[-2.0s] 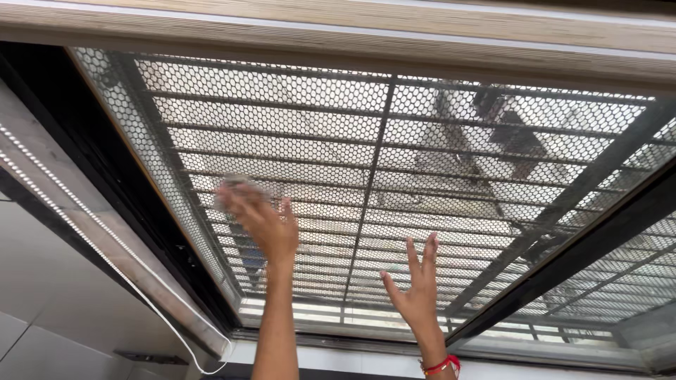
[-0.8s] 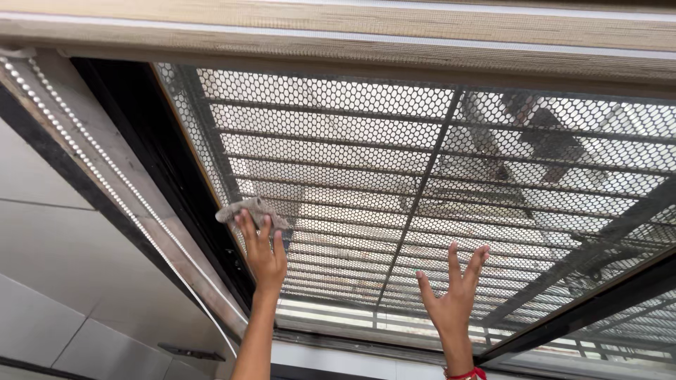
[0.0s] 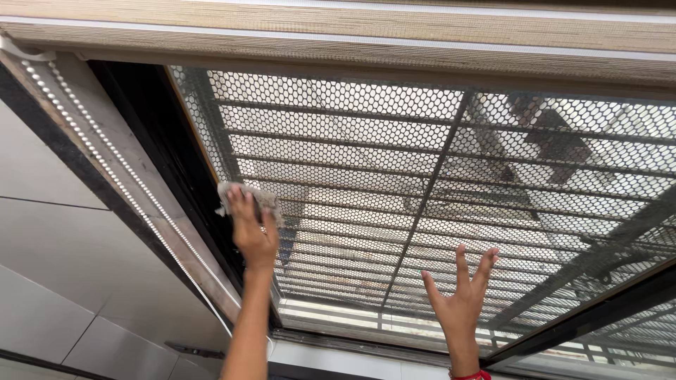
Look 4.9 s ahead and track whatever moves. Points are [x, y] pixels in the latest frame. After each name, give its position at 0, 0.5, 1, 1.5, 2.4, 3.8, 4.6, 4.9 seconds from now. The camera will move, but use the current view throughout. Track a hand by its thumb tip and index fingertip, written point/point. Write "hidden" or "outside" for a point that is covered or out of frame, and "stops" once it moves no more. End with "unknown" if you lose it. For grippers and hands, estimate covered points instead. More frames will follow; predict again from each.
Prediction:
small grey cleaning cloth: [249, 199] [260, 210] [261, 208] [284, 201] [393, 201] [415, 197] [454, 200] [415, 198]
left hand: [266, 205]/[247, 191] [268, 209]/[256, 193] [276, 216]/[260, 199] [287, 205]/[282, 189] [396, 216]/[404, 205] [427, 206]/[430, 195] [460, 222]/[467, 216] [419, 211]/[423, 206]
right hand: [422, 274]/[460, 243] [426, 260]/[435, 248] [424, 257]/[439, 247] [424, 258]/[442, 250] [420, 257]/[439, 248] [438, 250]/[455, 259] stops

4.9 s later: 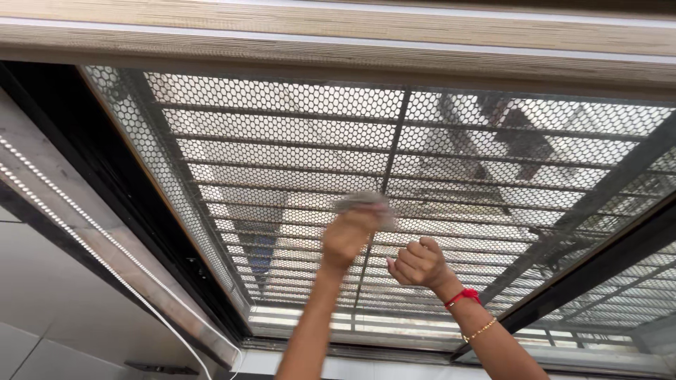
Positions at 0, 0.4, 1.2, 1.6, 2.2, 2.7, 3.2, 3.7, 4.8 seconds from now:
small grey cleaning cloth: [364, 207] [215, 214] [181, 190] [222, 194] [280, 195] [314, 212] [365, 227] [369, 284] [444, 202]
left hand: [368, 219]/[372, 215] [234, 223]/[220, 212] [196, 200]/[184, 183] [234, 210]/[229, 192] [293, 205]/[292, 193] [316, 215]/[324, 203] [365, 235]/[371, 227] [346, 282]/[357, 276] [342, 278]/[338, 268]
right hand: [388, 254]/[405, 267] [388, 257]/[408, 271] [388, 256]/[410, 267] [389, 256]/[410, 265] [389, 256]/[410, 266] [385, 258]/[411, 264] [389, 279]/[410, 264] [371, 286]/[378, 264] [432, 213]/[430, 187]

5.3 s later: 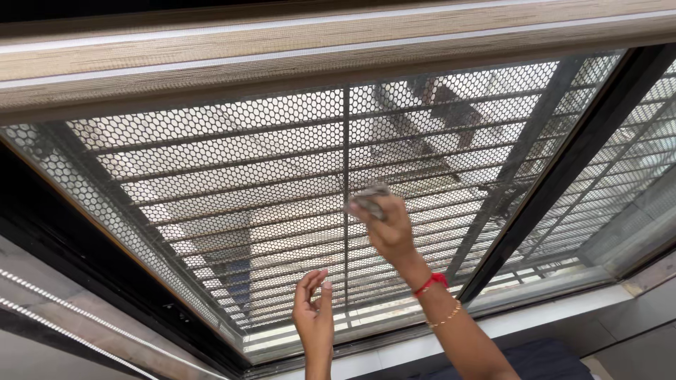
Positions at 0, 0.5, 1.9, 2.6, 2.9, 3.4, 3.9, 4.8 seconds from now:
small grey cleaning cloth: [369, 201] [380, 171] [381, 158] [379, 158] [382, 178] [453, 153] [512, 149] [490, 177]
left hand: [327, 284]/[319, 271] [309, 287]/[316, 276] [312, 291]/[307, 279] [324, 286]/[314, 275] [314, 275]/[296, 262] [384, 223]/[364, 187] [396, 219]/[392, 172] [399, 222]/[391, 173]
right hand: [360, 214]/[353, 205] [387, 183]/[370, 169] [380, 170]/[372, 169] [383, 169]/[364, 153] [381, 184]/[365, 185] [451, 178]/[437, 161] [495, 162]/[517, 148] [486, 183]/[480, 173]

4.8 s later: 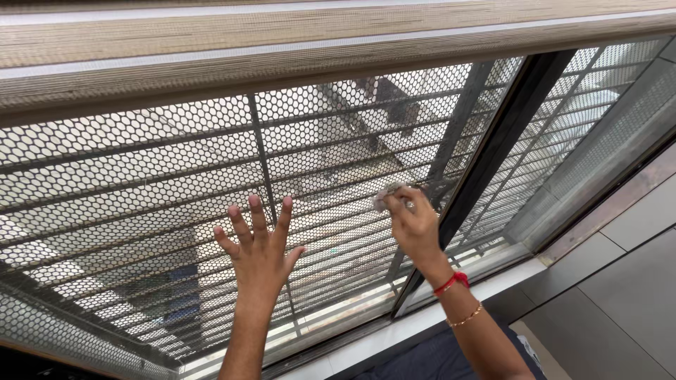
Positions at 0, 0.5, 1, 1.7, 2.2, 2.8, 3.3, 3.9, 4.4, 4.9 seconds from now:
small grey cleaning cloth: [391, 196] [427, 171] [412, 183] [431, 173] [428, 169] [410, 204] [445, 180] [427, 189] [424, 180] [425, 184]
right hand: [388, 202]/[380, 194] [417, 185]/[426, 169] [417, 192]/[416, 189] [419, 186]/[417, 182] [419, 196]/[419, 174] [372, 233]/[411, 195] [421, 200]/[446, 173] [422, 204]/[425, 182] [415, 191]/[415, 174] [409, 192]/[419, 172]

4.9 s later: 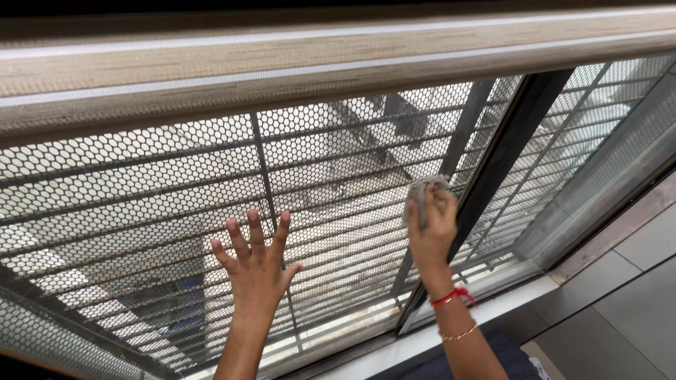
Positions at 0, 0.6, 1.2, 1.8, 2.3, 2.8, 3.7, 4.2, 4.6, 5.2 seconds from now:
small grey cleaning cloth: [427, 195] [429, 192] [395, 207] [429, 195] [384, 217] [400, 212] [431, 188] [428, 182] [437, 189] [452, 192]
right hand: [411, 204]/[421, 184] [413, 203]/[414, 199] [396, 207]/[396, 198] [415, 199]/[412, 184] [383, 227]/[374, 218] [396, 217]/[387, 209] [428, 191]/[426, 178] [424, 187]/[420, 173] [437, 198]/[425, 193] [447, 211]/[441, 189]

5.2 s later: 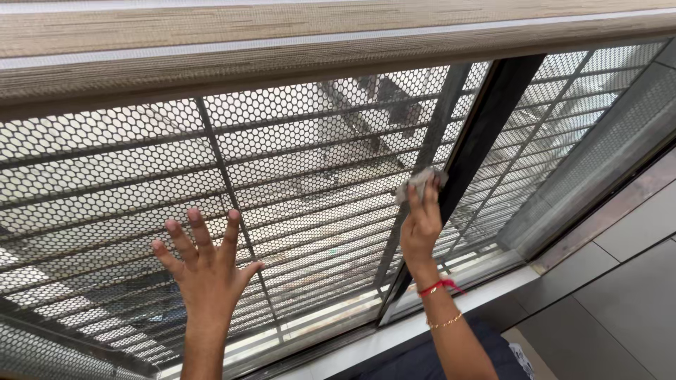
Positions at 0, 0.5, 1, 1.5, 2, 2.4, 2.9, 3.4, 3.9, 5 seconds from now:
small grey cleaning cloth: [421, 184] [392, 206] [343, 229] [320, 244] [246, 279] [208, 340] [216, 345] [62, 301] outside outside
left hand: [265, 269]/[227, 217] [266, 269]/[230, 219] [263, 269]/[227, 226] [256, 277]/[226, 231] [232, 320]/[184, 288] [209, 344]/[184, 325] [208, 354]/[199, 342] [86, 320]/[76, 296] [30, 330]/outside outside
right hand: [418, 203]/[410, 181] [391, 219]/[388, 200] [347, 232]/[329, 225] [329, 250]/[309, 239] [252, 290]/[254, 266] [236, 323]/[228, 315] [232, 326]/[229, 318] [228, 328]/[233, 307] [205, 338]/[222, 295] [205, 339]/[218, 305]

